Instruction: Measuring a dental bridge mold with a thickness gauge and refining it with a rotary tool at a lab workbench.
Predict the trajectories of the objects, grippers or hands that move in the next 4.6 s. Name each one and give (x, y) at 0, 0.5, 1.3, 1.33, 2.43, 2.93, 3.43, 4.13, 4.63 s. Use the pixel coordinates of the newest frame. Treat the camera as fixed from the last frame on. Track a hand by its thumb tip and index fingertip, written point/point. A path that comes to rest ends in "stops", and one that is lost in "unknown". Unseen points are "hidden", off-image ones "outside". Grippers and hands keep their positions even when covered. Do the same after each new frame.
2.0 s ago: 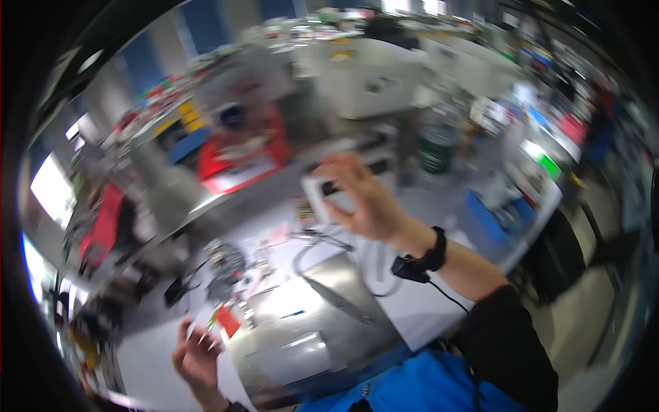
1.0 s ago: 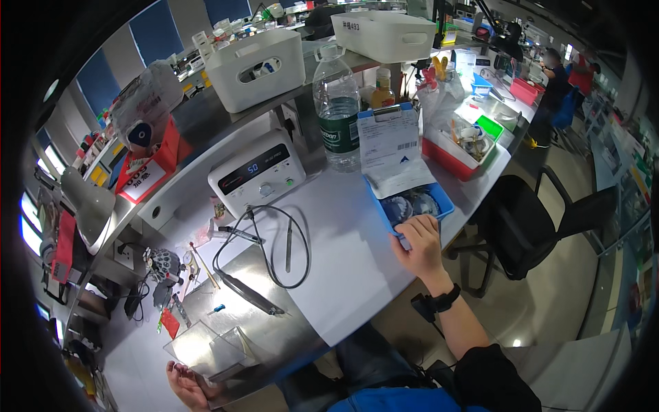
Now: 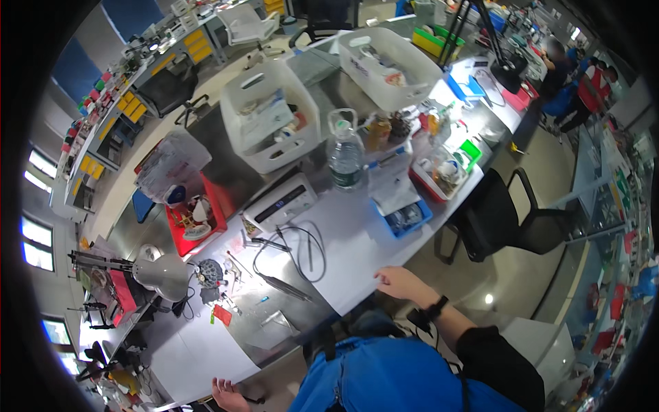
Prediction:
white case tray with yellow clip: (441, 171) (441, 171) (435, 176) (435, 175) (405, 227) (431, 192) (440, 185) (446, 187) (358, 261)
red plastic case tray: (426, 188) (426, 188) (426, 188) (426, 188) (427, 190) (437, 189) (408, 155) (416, 147) (373, 233)
green plastic case tray: (467, 153) (467, 153) (467, 153) (467, 153) (467, 153) (467, 153) (467, 153) (467, 153) (454, 160)
left hand: (214, 387)/(214, 378) (280, 332)/(283, 321) (408, 228)/(400, 219) (412, 223)/(403, 214) (384, 247)/(383, 248) (407, 206)/(402, 210) (422, 194)/(412, 196) (427, 199)/(418, 199) (345, 284)/(333, 277)
right hand: (382, 284)/(380, 276) (407, 271)/(405, 262) (449, 176)/(449, 173) (449, 178)/(449, 176) (451, 188)/(447, 183) (449, 192)/(446, 188) (458, 191)/(449, 189) (470, 186)/(458, 182) (467, 158)/(464, 149)

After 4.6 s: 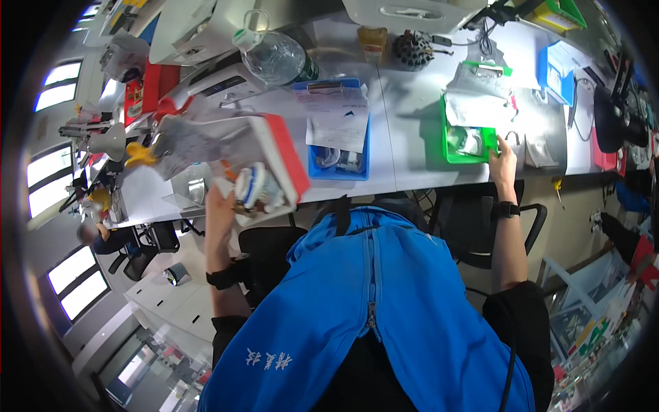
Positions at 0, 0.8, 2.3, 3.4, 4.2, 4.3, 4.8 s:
white case tray with yellow clip: (250, 180) (268, 150) stops
red plastic case tray: (286, 160) (291, 141) stops
green plastic case tray: (470, 139) (404, 145) stops
left hand: (238, 192)/(235, 179) (238, 158)/(234, 149) (367, 297)/(366, 294) (329, 252)/(331, 248) (294, 253)/(292, 262) (295, 255)/(294, 262) (278, 305)/(289, 302)
right hand: (490, 149)/(497, 137) (397, 296)/(405, 281) (351, 380)/(355, 382) (349, 355)/(345, 356) (399, 318)/(392, 316) (400, 311)/(391, 310) (379, 335)/(374, 330)

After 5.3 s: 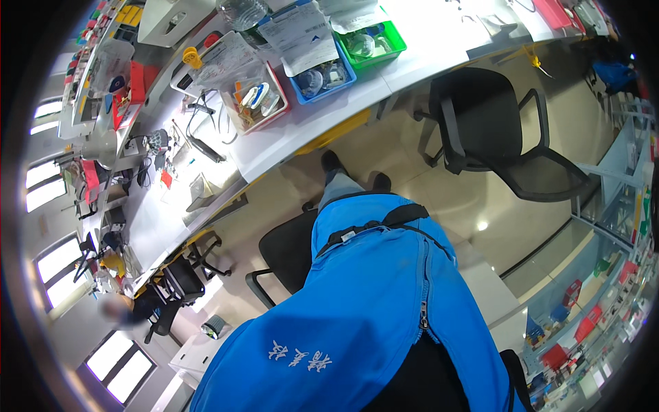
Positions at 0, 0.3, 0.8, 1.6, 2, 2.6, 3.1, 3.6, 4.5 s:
pink case tray with green note: (90, 177) (90, 177) (90, 177) (90, 177) (90, 177) (90, 177) (94, 181) (95, 214) (159, 231)
dental model on hinged articulator: hidden hidden hidden (81, 181) (81, 181) (81, 181) (82, 182) (85, 215) (157, 228)
left hand: (328, 326)/(336, 317) (344, 319)/(350, 307) (386, 240)/(394, 228) (287, 284)/(283, 276) (219, 265)/(223, 265) (118, 230)/(121, 224) (102, 187)/(102, 182) (107, 219)/(105, 213) (174, 249)/(172, 245)
right hand: (413, 319)/(408, 317) (408, 315)/(405, 312) (427, 270)/(421, 270) (415, 236)/(418, 235) (242, 173)/(263, 159) (164, 152)/(164, 147) (162, 220)/(163, 215) (153, 214)/(154, 212) (105, 173)/(99, 168)

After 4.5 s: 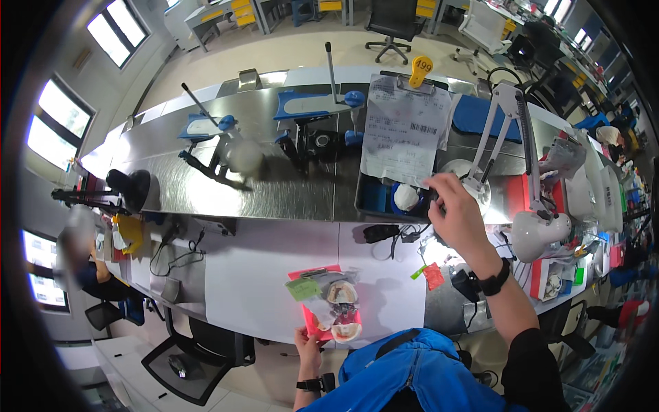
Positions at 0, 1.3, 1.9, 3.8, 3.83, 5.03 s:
paper work order with yellow 499 clip: (404, 134) (404, 107) (405, 108) (405, 121) (406, 119) (407, 139)
left hand: (319, 335)/(311, 326) (319, 326)/(313, 328) (319, 326)/(314, 328) (320, 325)/(314, 328) (320, 324)/(314, 328) (320, 316)/(314, 322)
right hand: (435, 208)/(430, 186) (436, 154)/(451, 107) (432, 181)/(455, 124) (438, 159)/(451, 138) (440, 159)/(453, 138) (419, 228)/(415, 217)

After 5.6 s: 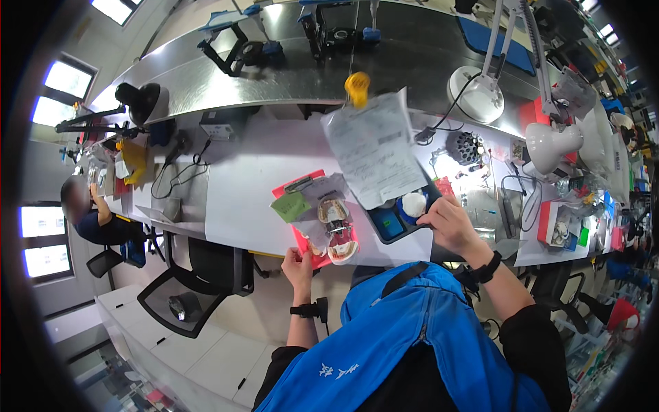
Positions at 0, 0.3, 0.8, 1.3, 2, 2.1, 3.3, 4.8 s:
pink case tray with green note: (319, 227) (325, 235) (337, 232) (345, 230) stops
dark gray case tray: (396, 206) (380, 199) (380, 185) stops
dental model on hinged articulator: (338, 229) (340, 234) (363, 222) stops
paper work order with yellow 499 clip: (373, 149) (352, 167) (354, 160) stops
left hand: (307, 251)/(303, 255) (317, 261)/(314, 264) (341, 263)/(335, 263) (416, 267)/(406, 261) (448, 177)/(446, 173) (447, 177)/(445, 173) (447, 308)/(446, 300) (419, 362)/(410, 365)
right hand: (432, 221)/(425, 221) (411, 209)/(406, 208) (502, 261)/(501, 255) (535, 253)/(531, 246) (532, 293)/(531, 287) (534, 289)/(533, 283) (567, 210)/(564, 203) (483, 314)/(480, 314)

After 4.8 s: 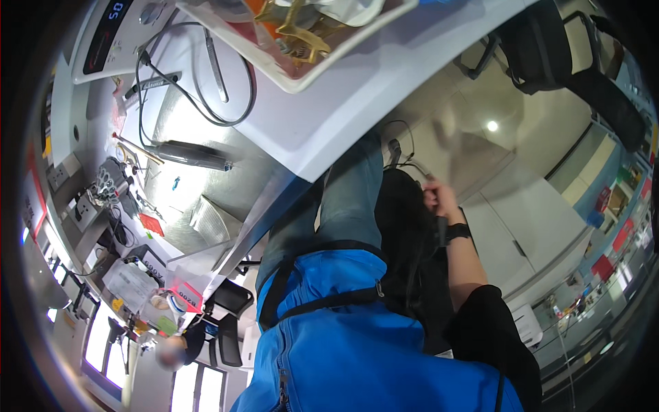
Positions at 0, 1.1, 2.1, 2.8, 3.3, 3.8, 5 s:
dental model on hinged articulator: (168, 305) (168, 305) (168, 305) (168, 305) (168, 305) (168, 305) (156, 294)
left hand: (295, 357)/(297, 356) (185, 371)/(188, 366) (270, 262)/(272, 257) (270, 254)/(265, 252) (237, 273)/(234, 273) (193, 262)/(186, 261) (180, 282)/(167, 295)
right hand: (427, 183)/(427, 183) (515, 323)/(516, 306) (477, 257)/(478, 256) (424, 167)/(417, 154) (406, 263)/(399, 253) unknown

